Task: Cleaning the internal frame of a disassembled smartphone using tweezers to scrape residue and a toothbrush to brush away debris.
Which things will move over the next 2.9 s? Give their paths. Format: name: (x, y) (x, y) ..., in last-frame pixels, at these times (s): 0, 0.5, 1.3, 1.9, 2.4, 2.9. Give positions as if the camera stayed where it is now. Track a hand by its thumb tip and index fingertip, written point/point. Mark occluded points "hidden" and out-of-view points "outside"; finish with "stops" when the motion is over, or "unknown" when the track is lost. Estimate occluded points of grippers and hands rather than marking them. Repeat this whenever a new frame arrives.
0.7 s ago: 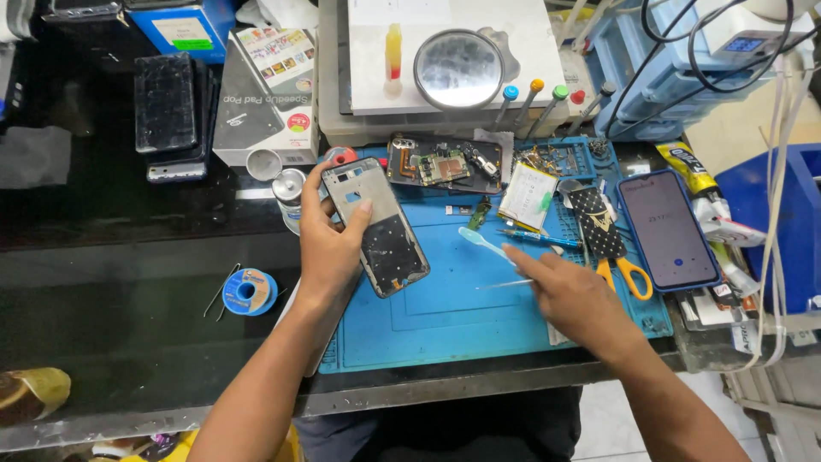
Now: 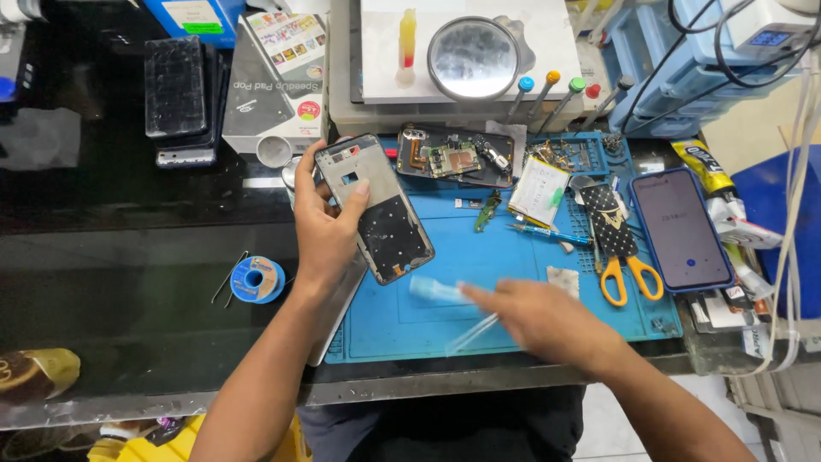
smartphone internal frame: (375, 209) (374, 207) (385, 211) (385, 211) (401, 234) (405, 243)
light blue toothbrush: (462, 296) (477, 279) (487, 398) (434, 383) (481, 286) (470, 294)
metal tweezers: (480, 330) (497, 315) (509, 449) (454, 432) (493, 328) (473, 333)
left hand: (364, 185)/(324, 144) (363, 183)/(324, 142) (376, 187)/(338, 148) (378, 188)/(342, 144) (390, 205)/(372, 164) (394, 218)/(373, 178)
right hand: (497, 315)/(458, 286) (519, 310)/(482, 272) (543, 435)/(490, 385) (483, 404)/(434, 369) (525, 312)/(489, 279) (503, 326)/(473, 291)

